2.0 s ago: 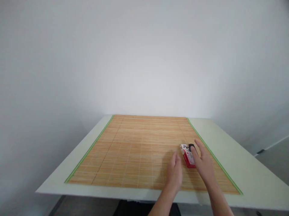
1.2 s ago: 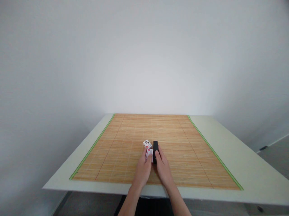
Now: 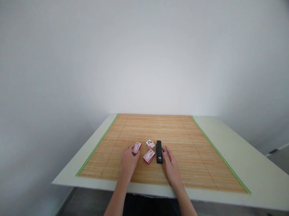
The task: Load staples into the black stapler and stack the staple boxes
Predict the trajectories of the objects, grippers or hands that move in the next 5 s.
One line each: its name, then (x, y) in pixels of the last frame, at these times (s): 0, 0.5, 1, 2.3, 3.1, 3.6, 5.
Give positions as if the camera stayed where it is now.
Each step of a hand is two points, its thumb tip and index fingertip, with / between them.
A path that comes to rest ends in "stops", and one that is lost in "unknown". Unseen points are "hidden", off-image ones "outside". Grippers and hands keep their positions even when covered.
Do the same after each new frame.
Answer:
red and white staple box: (149, 156) (149, 156) (129, 157) stops
red and white staple box: hidden hidden (151, 159) (153, 169) (153, 168) (154, 167) (157, 167)
left hand: (138, 151)/(137, 146) (148, 156)/(145, 147) (131, 158)/(129, 152) (153, 169)/(151, 160) (153, 166)/(152, 156) (150, 173)/(151, 166) (145, 160)/(148, 155)
right hand: (166, 153)/(166, 146) (164, 154)/(166, 146) (164, 154)/(165, 146) (165, 158)/(161, 151) (178, 151)/(176, 149) (163, 165)/(160, 169) (153, 156)/(151, 154)

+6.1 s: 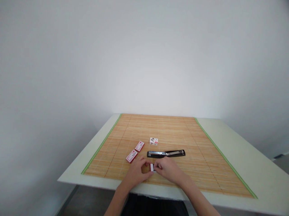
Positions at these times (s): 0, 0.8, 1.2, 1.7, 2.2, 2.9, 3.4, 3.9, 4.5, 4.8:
black stapler: (166, 154) (166, 154) (166, 154) (155, 150) (166, 156) (168, 157) (169, 158) (168, 157) (142, 161) (143, 158)
red and white staple box: (140, 146) (140, 146) (140, 146) (140, 146) (140, 146) (140, 146) (140, 146) (140, 146) (127, 145) (127, 145)
red and white staple box: (132, 156) (132, 156) (132, 156) (132, 156) (132, 156) (127, 157) (121, 158) (121, 158) (125, 155) (126, 155)
red and white staple box: (154, 168) (161, 169) (161, 168) (161, 168) (161, 168) (143, 157) (130, 156) stops
small white printed box: (154, 141) (154, 141) (154, 141) (154, 141) (154, 141) (154, 141) (154, 141) (140, 140) (133, 142) (133, 142)
left hand: (152, 173)/(152, 165) (157, 174)/(156, 165) (150, 161)/(153, 157) (148, 163)/(153, 158) (150, 164)/(154, 159) (145, 156)/(146, 145) (147, 148)/(146, 138) (142, 147)/(144, 143) (124, 149)/(125, 142) (124, 149)/(124, 142)
right hand: (157, 168)/(155, 171) (166, 174)/(164, 171) (183, 152)/(184, 147) (154, 153)/(155, 149) (164, 154)/(164, 148) (167, 154)/(168, 152) (167, 154)/(168, 151) (169, 153)/(168, 151) (146, 175)/(141, 159) (143, 168)/(143, 154)

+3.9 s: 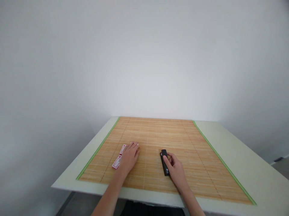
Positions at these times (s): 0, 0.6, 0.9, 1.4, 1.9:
black stapler: (165, 162) (138, 166) (139, 163) (132, 156) (131, 155)
red and white staple box: (116, 163) (122, 159) (122, 159) hidden hidden
small white printed box: (137, 145) (128, 146) stops
left hand: (139, 151)/(141, 148) (120, 153)/(121, 146) (121, 153)/(121, 146) (122, 153)/(122, 146) (123, 155)/(121, 146)
right hand: (166, 157)/(165, 155) (142, 181)/(138, 164) (139, 173)/(139, 159) (134, 169)/(133, 158) (134, 168)/(133, 155)

